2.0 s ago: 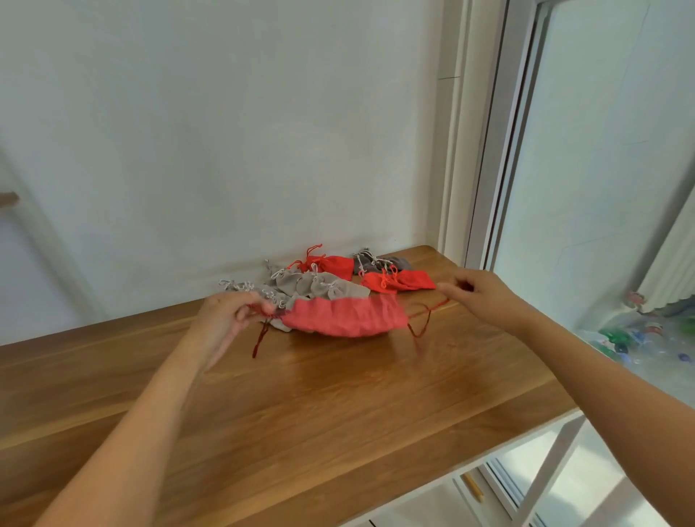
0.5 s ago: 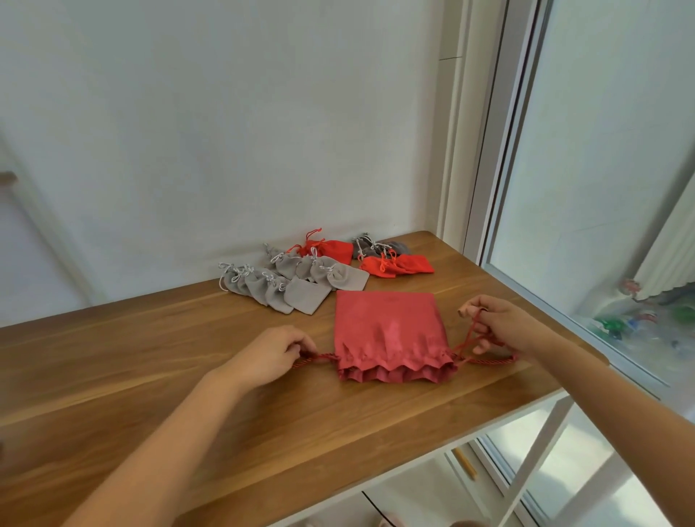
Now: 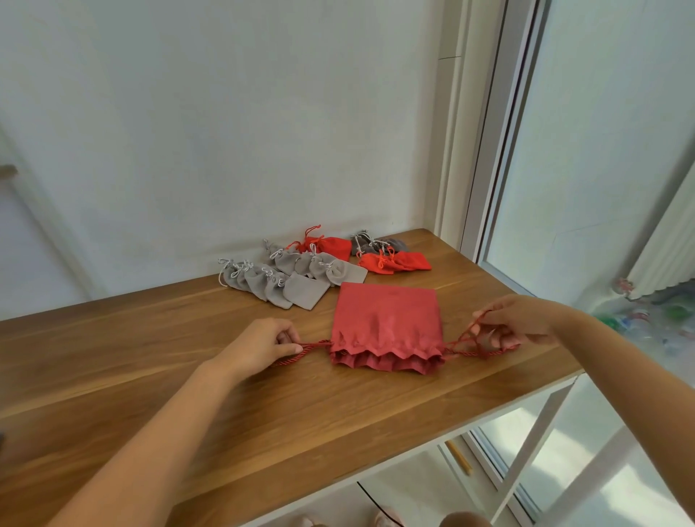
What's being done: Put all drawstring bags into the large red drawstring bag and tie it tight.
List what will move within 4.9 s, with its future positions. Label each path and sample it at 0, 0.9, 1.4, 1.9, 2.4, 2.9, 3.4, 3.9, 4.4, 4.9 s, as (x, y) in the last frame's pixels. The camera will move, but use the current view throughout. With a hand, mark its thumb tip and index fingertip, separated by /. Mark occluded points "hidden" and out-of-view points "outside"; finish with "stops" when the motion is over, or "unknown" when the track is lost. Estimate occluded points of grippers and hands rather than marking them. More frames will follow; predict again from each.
large red drawstring bag: (388, 326) (372, 299) (352, 285) (364, 298) (365, 296) (368, 303) (372, 299) (372, 291) (401, 350) (389, 319)
left hand: (301, 350)/(300, 348) (278, 317)/(277, 331) (222, 274)/(217, 287) (205, 297)/(193, 294) (211, 286)/(214, 287) (281, 310)/(260, 289) (309, 315)/(309, 332) (300, 278)/(315, 279) (372, 315)/(364, 328) (378, 278)/(388, 296)
right hand: (473, 319)/(472, 338) (471, 293)/(472, 300) (478, 248)/(490, 258) (486, 276)/(503, 272) (480, 252)/(484, 253) (417, 344)/(413, 305) (422, 324)/(429, 330) (413, 310)/(427, 325) (378, 250)/(397, 274) (400, 229)/(421, 228)

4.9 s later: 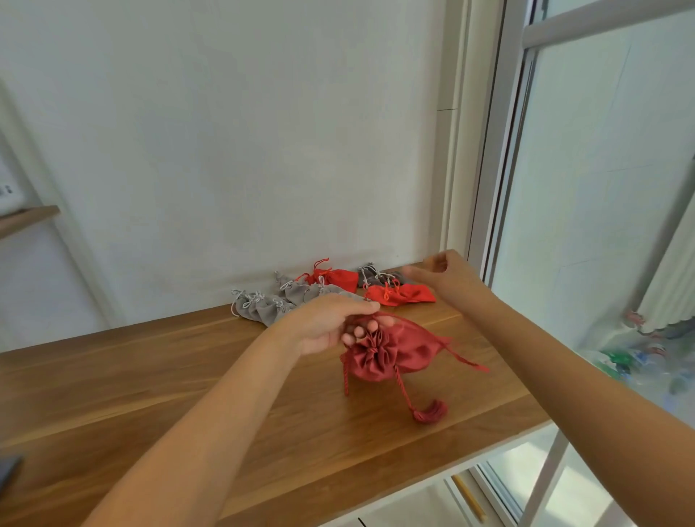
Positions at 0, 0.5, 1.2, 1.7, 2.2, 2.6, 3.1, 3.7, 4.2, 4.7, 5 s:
large red drawstring bag: (393, 350) (389, 348) (395, 357) (393, 360) (403, 357) (410, 358) (400, 356) (382, 334) (391, 353) (407, 348) (404, 346)
left hand: (382, 310)/(392, 328) (372, 315)/(377, 325) (377, 330)/(382, 324) (379, 329)/(381, 325) (384, 322)/(385, 319) (384, 321)/(384, 318) (381, 319)/(381, 315) (327, 299)/(333, 308) (353, 328)/(362, 341) (374, 350)/(372, 344) (365, 357)/(330, 326)
right hand: (403, 265)/(422, 263) (380, 310)/(387, 331) (382, 339)/(375, 324) (382, 338)/(384, 326) (386, 338)/(383, 319) (389, 334)/(388, 316) (419, 301)/(408, 304) (445, 283)/(463, 302) (447, 320)/(447, 335) (456, 336)/(445, 332) (407, 387)/(397, 362)

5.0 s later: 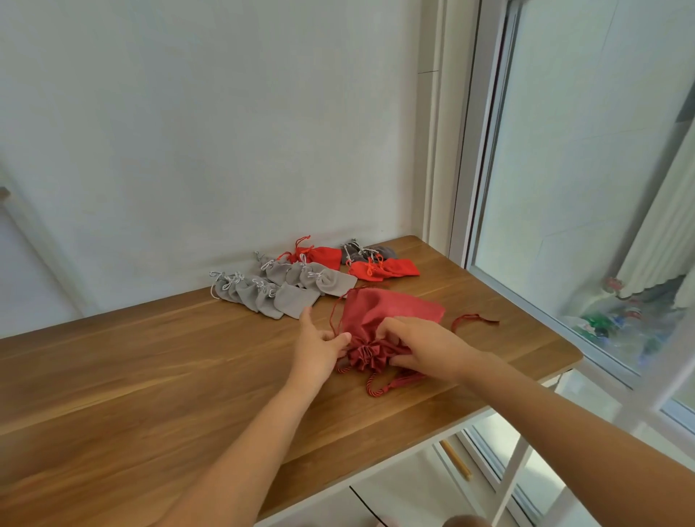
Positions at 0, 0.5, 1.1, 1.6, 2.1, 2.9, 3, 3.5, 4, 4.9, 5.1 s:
large red drawstring bag: (387, 321) (388, 317) (393, 318) (382, 306) (366, 315) (375, 359) (380, 356) (374, 343) (375, 339) (368, 326) (365, 322)
left hand: (347, 334)/(311, 304) (328, 339)/(351, 293) (361, 332)/(375, 322) (359, 269)/(371, 289) (343, 259)/(344, 276) (351, 307)/(365, 316) (353, 300)/(366, 302) (346, 282)/(367, 293) (379, 289)/(391, 306) (352, 266)/(368, 289) (354, 270)/(367, 280)
right hand: (390, 362)/(379, 337) (401, 333)/(384, 337) (391, 341)/(384, 339) (399, 284)/(387, 283) (391, 290)/(389, 298) (365, 338)/(397, 348) (369, 307)/(399, 328) (370, 286)/(357, 285) (353, 270)/(349, 284) (359, 278)/(359, 266) (366, 258)/(364, 245)

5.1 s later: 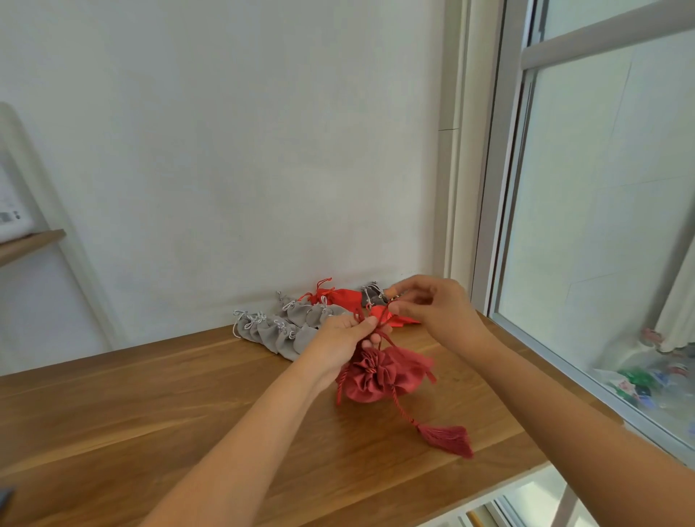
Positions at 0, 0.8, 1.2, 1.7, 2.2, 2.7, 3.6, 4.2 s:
large red drawstring bag: (387, 374) (385, 358) (386, 351) (395, 344) (406, 349) (419, 349) (433, 343) (433, 312)
left hand: (376, 318)/(389, 328) (380, 329)/(385, 319) (371, 319)/(377, 314) (386, 307)/(383, 304) (398, 303)/(396, 301) (397, 302)/(398, 310) (344, 288)/(344, 294) (355, 303)/(341, 321)
right hand: (388, 308)/(387, 295) (385, 328)/(382, 337) (383, 311)/(390, 334) (395, 320)/(381, 307) (416, 306)/(391, 298) (411, 309)/(397, 306) (446, 318)/(434, 309) (474, 295)/(467, 288)

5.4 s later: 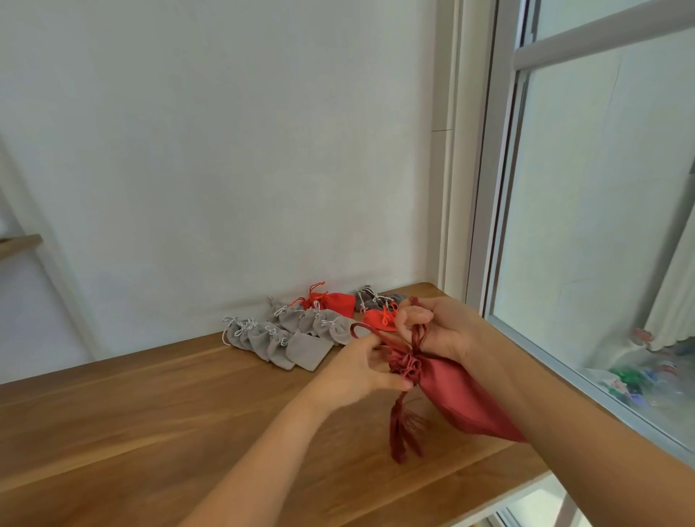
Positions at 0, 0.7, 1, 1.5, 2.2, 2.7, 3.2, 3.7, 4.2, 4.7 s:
large red drawstring bag: (456, 391) (389, 401) (381, 368) (381, 360) (387, 356) (384, 395) (396, 399) (393, 412) (394, 405) (406, 413)
left hand: (412, 386)/(411, 345) (385, 332)/(378, 346) (362, 323)/(356, 305) (366, 307)/(355, 339) (375, 333)/(387, 339) (380, 447)/(407, 457) (371, 391)/(382, 392) (382, 384)/(394, 403) (389, 394)/(396, 399) (406, 395)/(380, 419)
right hand: (407, 305)/(414, 303) (386, 367)/(380, 349) (401, 344)/(396, 330) (398, 338)/(398, 328) (413, 364)/(404, 341) (436, 425)/(397, 388) (447, 430)/(451, 444) (422, 421)/(415, 421) (411, 391)/(409, 392) (382, 383)/(375, 379)

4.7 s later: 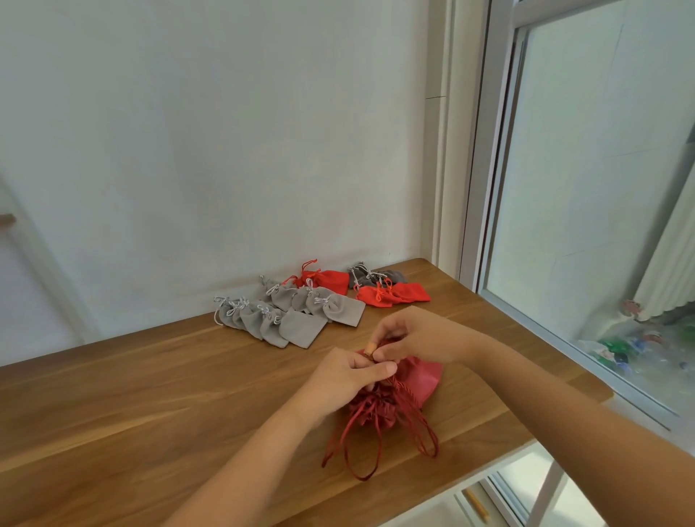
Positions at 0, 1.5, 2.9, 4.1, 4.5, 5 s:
large red drawstring bag: (400, 386) (380, 383) (390, 376) (387, 365) (392, 363) (393, 368)
left hand: (400, 368)/(374, 393) (387, 369)/(394, 371) (389, 366)/(389, 359) (352, 375)/(353, 372) (378, 374)/(373, 380) (344, 365)/(322, 378)
right hand: (375, 357)/(368, 354) (383, 373)/(383, 357) (398, 362)/(386, 356) (406, 357)/(382, 352) (393, 399)/(368, 394) (383, 399)/(397, 407)

